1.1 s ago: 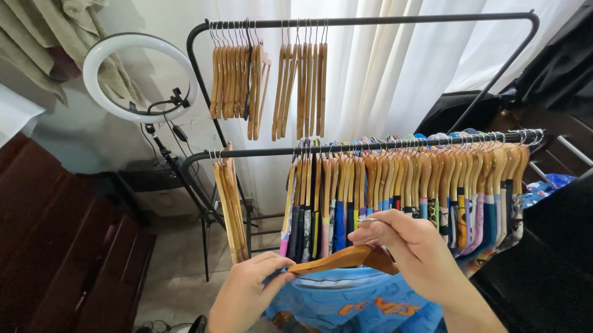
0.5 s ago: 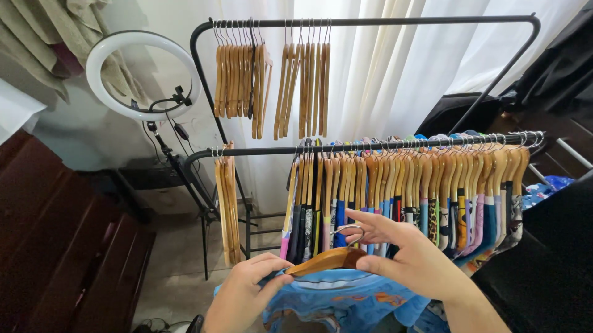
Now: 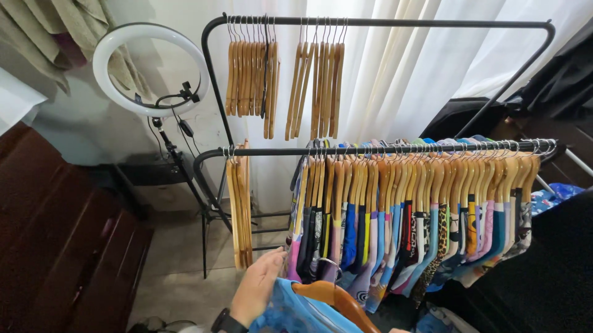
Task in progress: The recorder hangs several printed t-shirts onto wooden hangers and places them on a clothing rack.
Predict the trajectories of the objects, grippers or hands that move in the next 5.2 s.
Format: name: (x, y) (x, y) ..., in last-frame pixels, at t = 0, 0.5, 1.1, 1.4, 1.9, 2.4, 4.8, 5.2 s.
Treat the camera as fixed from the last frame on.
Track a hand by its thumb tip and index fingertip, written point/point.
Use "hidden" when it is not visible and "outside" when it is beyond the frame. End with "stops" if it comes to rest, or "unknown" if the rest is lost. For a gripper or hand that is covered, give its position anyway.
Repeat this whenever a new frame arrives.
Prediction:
blue t-shirt with orange print: (295, 316) (291, 270) (264, 233) (274, 233) (293, 221) (289, 231) stops
wooden hanger: (329, 295) (310, 240) (291, 175) (301, 177) stops
wooden hanger: (246, 203) (246, 203) (246, 203) (246, 203) (246, 203) (246, 203) outside (504, 320)
blue t-shirt with white lettering: hidden hidden hidden hidden hidden hidden outside (464, 328)
left hand: (277, 260)/(284, 256) (274, 256)/(303, 259) (292, 284)/(270, 255) (291, 280)/(278, 258) (313, 282)/(312, 261) (289, 308)/(285, 281) (479, 320)/(483, 317) outside/(450, 319)

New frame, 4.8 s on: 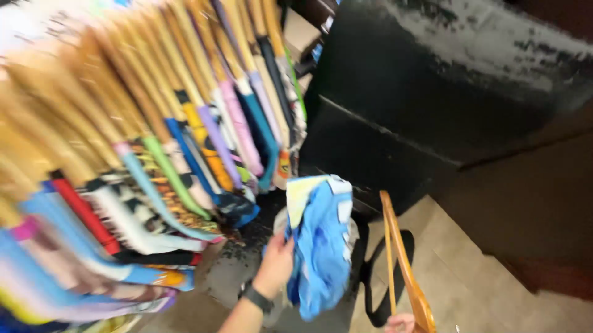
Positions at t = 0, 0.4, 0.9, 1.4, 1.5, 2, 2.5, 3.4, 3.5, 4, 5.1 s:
wooden hanger: (410, 282) (304, 243) outside hidden hidden outside outside hidden hidden outside hidden
blue t-shirt with white lettering: (320, 245) (261, 283) outside outside outside outside hidden hidden hidden hidden hidden
left hand: (298, 234)/(304, 224) (238, 320)/(232, 298) outside outside outside unknown
right hand: (386, 318)/(390, 315) (301, 304)/(304, 288) outside outside outside outside outside unknown

